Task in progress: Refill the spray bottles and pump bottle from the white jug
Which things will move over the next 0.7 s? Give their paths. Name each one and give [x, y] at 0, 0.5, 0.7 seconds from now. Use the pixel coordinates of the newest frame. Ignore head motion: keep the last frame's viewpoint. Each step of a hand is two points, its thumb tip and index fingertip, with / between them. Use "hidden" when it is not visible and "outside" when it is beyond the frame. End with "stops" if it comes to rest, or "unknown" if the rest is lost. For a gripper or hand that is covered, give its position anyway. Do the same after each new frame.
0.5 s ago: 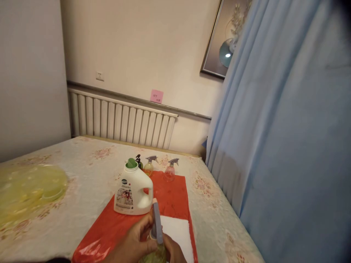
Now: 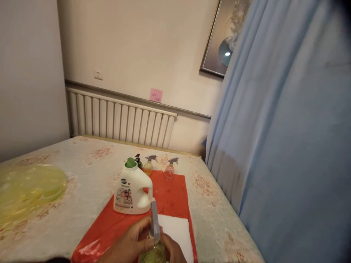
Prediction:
grey spray head with pink collar: [155, 221] [149, 203] [147, 197]
left hand: [159, 241]/[162, 230] [157, 217]/[154, 214] [153, 209]/[154, 202]

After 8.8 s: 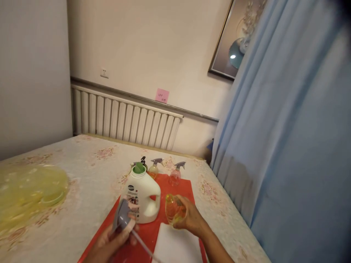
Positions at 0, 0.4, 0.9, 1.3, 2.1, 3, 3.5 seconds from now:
yellow translucent spray bottle: [174, 210] [175, 233] [174, 244] [167, 249] [164, 258] outside outside
grey spray head with pink collar: [123, 216] [111, 210] [121, 209] [149, 223] [149, 223] [154, 220] [158, 223]
left hand: [133, 224]/[135, 219] [129, 216]/[128, 210] [138, 217]/[137, 209] [162, 235]/[159, 222] [156, 238]/[158, 220] [157, 235]/[161, 223] [156, 232]/[162, 217]
right hand: [173, 225]/[173, 196] [175, 256]/[174, 216] outside/[171, 226] outside/[163, 231] outside/[159, 245] outside/[156, 251] outside/[154, 254]

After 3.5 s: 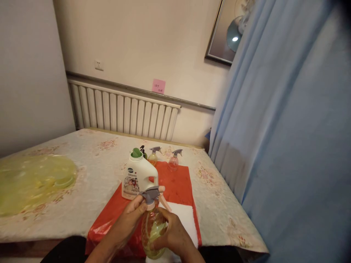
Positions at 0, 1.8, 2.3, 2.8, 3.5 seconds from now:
left hand: [149, 201]/[155, 191] [157, 206]/[153, 201] [151, 203]/[155, 200] [159, 203]/[159, 203] [159, 202]/[156, 199]

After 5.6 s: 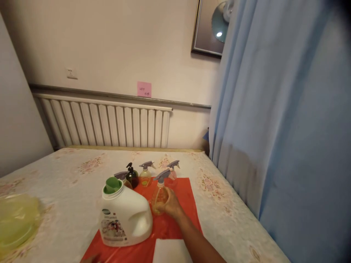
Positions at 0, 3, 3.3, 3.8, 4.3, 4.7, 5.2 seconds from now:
yellow translucent spray bottle: [160, 200] [141, 186] stops
grey spray head with pink collar: [162, 176] [144, 174] stops
pink translucent spray bottle: [171, 179] [188, 191] [177, 247] outside outside outside outside
grey spray head with green collar: [173, 164] [201, 172] [188, 203] outside outside outside outside
right hand: [156, 207]/[161, 189] [186, 194]/[194, 182] [175, 251]/[180, 218] outside outside outside outside

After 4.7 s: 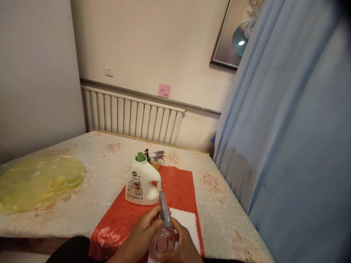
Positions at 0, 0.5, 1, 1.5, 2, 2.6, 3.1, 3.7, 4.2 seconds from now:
grey spray head with green collar: [165, 209] [165, 206] [165, 206] [167, 206] [167, 206] [165, 207] [163, 206] [160, 203] [152, 184]
left hand: [164, 219]/[169, 213] [165, 216]/[170, 211] [167, 217]/[168, 212] [165, 216]/[168, 216] [166, 214]/[172, 211] [165, 219]/[170, 211] [165, 221]/[168, 207] [163, 217]/[163, 209] [158, 196]/[158, 188]
right hand: [159, 262]/[160, 224] [158, 259]/[160, 221] [155, 260]/[159, 223] [155, 260]/[159, 222] [159, 256]/[162, 216] [159, 258]/[161, 222] [155, 258]/[160, 220] [158, 262]/[162, 219] [159, 261]/[163, 219]

